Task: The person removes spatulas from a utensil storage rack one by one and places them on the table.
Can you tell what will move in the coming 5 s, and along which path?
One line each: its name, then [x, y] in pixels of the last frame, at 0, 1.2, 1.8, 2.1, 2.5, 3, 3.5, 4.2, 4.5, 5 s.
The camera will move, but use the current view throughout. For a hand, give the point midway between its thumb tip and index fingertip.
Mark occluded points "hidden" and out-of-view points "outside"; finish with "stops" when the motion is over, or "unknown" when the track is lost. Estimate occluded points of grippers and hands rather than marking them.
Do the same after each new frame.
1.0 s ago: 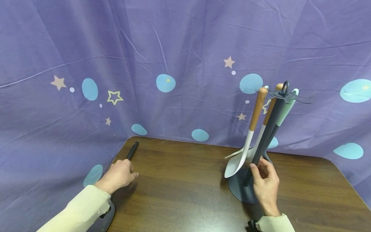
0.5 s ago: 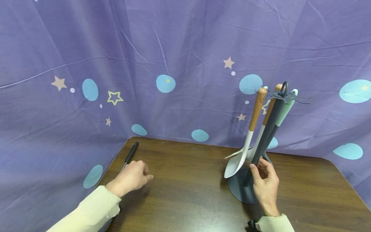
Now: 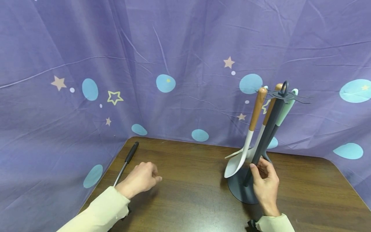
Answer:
left hand: [155, 178] [175, 175] [189, 172] [196, 171] [210, 169] [224, 162] [235, 156] [242, 144] stops

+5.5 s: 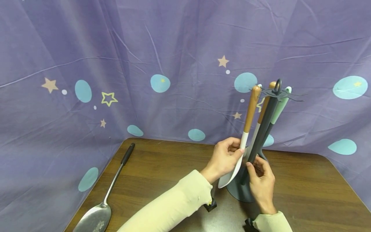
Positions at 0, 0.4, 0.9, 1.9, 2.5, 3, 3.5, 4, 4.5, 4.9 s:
white spatula with wooden handle: [243, 144] [243, 145] [243, 148] [243, 152] [243, 152] [241, 151] [235, 155] [220, 160] [208, 168] [196, 176]
left hand: [239, 148] [239, 150] [240, 153] [238, 158] [239, 158] [239, 157] [232, 160] [217, 166] [205, 175] [194, 181]

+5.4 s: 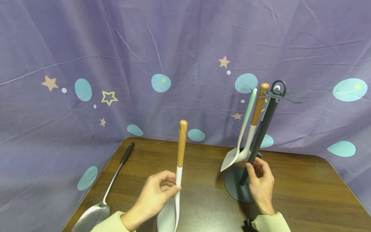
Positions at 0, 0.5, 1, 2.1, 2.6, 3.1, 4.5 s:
white spatula with wooden handle: [179, 179] [165, 177] [154, 176] [141, 174] [140, 175] [141, 178] [145, 181]
left hand: [176, 184] [162, 184] [152, 182] [136, 181] [134, 183] [134, 185] [136, 186]

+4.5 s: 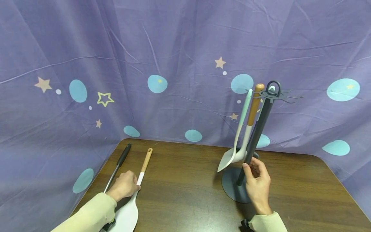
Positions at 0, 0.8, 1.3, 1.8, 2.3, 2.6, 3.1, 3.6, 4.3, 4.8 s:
left hand: [133, 188] [133, 188] [133, 185] [139, 179] [151, 175] [158, 173] [167, 170] [177, 169] [189, 169] [204, 166]

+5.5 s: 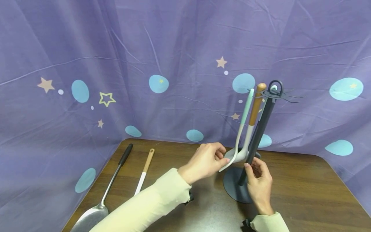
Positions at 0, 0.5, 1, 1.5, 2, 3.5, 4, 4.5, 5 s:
pale spatula with mint handle: [239, 136] [239, 136] [239, 136] [238, 137] [238, 140] [243, 157] [242, 157] [240, 156] [234, 159]
left hand: [223, 157] [231, 146] [236, 139] [236, 141] [235, 144] [241, 162] [240, 160] [239, 159] [233, 162]

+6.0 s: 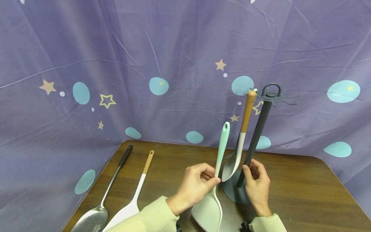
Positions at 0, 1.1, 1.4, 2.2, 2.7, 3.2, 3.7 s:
pale spatula with mint handle: [216, 175] [193, 182] [188, 182] [172, 179] [167, 180] [163, 181] [162, 182]
left hand: [215, 178] [191, 186] [185, 186] [169, 184] [164, 185] [160, 185] [158, 187]

